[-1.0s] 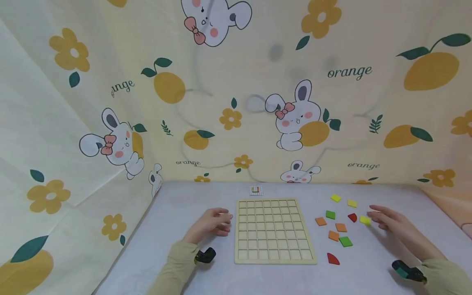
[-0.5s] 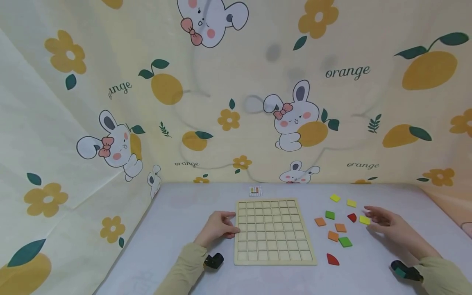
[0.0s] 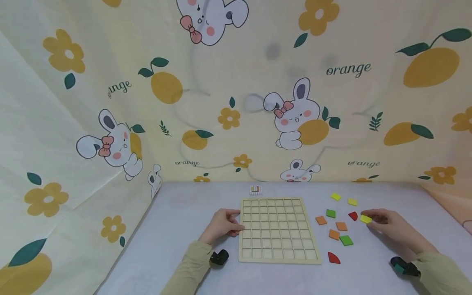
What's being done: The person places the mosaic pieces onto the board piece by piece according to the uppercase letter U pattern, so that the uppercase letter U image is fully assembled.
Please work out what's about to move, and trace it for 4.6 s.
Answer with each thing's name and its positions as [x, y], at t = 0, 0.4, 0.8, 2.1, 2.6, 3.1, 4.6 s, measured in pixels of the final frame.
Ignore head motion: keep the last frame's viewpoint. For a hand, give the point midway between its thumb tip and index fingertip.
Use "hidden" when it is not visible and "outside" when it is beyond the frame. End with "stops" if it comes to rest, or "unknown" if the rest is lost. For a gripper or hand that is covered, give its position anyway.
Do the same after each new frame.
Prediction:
yellow square tile: [366, 219] [365, 214] [336, 195] [257, 209] stops
right hand: [367, 219] [366, 215] [338, 195] [260, 208] [259, 207] [260, 207] [357, 198]

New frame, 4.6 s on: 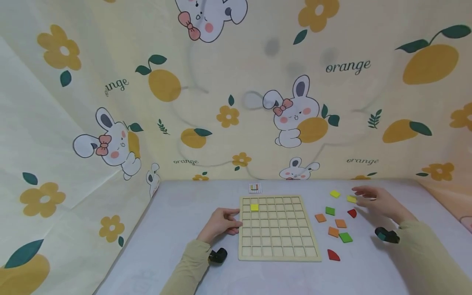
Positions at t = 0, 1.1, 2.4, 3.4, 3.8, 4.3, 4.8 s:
yellow square tile: [352, 199] [351, 200] [290, 193] [254, 215] stops
right hand: [356, 195] [353, 200] [294, 193] [258, 213] [258, 213] [259, 213] [281, 198]

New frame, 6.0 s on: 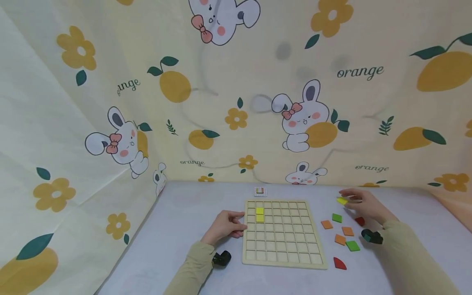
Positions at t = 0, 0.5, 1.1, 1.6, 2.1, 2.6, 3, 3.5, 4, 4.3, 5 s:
yellow square tile: [341, 201] [341, 201] [343, 204] [344, 205] [330, 201] [305, 204] [283, 217] [266, 225] [262, 225] stops
right hand: [344, 199] [344, 201] [346, 205] [347, 206] [333, 201] [309, 204] [287, 217] [270, 224] [265, 224] stops

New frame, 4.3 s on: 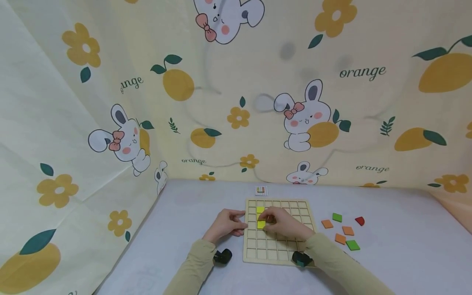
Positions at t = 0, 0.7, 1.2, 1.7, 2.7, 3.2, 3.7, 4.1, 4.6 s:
red quarter-circle tile: [340, 263] [340, 263] [340, 263] [340, 263] [340, 263] [340, 263] [340, 263] [341, 262] [341, 252]
right hand: [265, 224] [266, 223] [283, 216] [315, 216] [342, 254] [341, 259] [343, 260] [344, 261] [340, 249]

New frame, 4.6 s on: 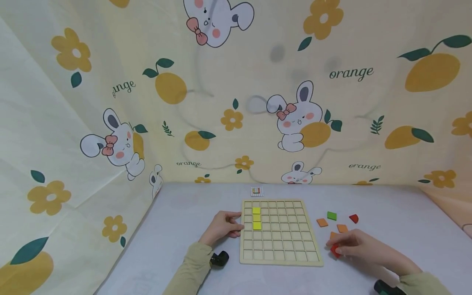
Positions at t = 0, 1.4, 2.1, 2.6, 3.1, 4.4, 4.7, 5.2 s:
red quarter-circle tile: [336, 250] [280, 230] [261, 232] stops
right hand: [335, 247] [284, 226] [265, 227] [263, 228] [262, 229] [267, 230] [286, 227] [328, 229]

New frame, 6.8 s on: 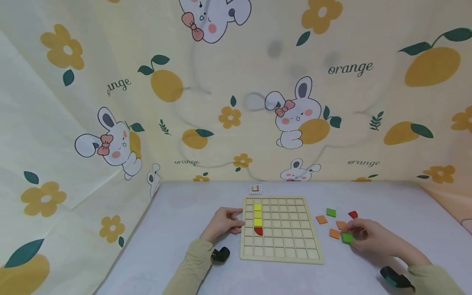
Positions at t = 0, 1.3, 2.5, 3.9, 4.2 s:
green square tile: [347, 238] [272, 231] [268, 231] stops
right hand: [349, 237] [275, 230] [271, 230] [331, 211] [333, 212]

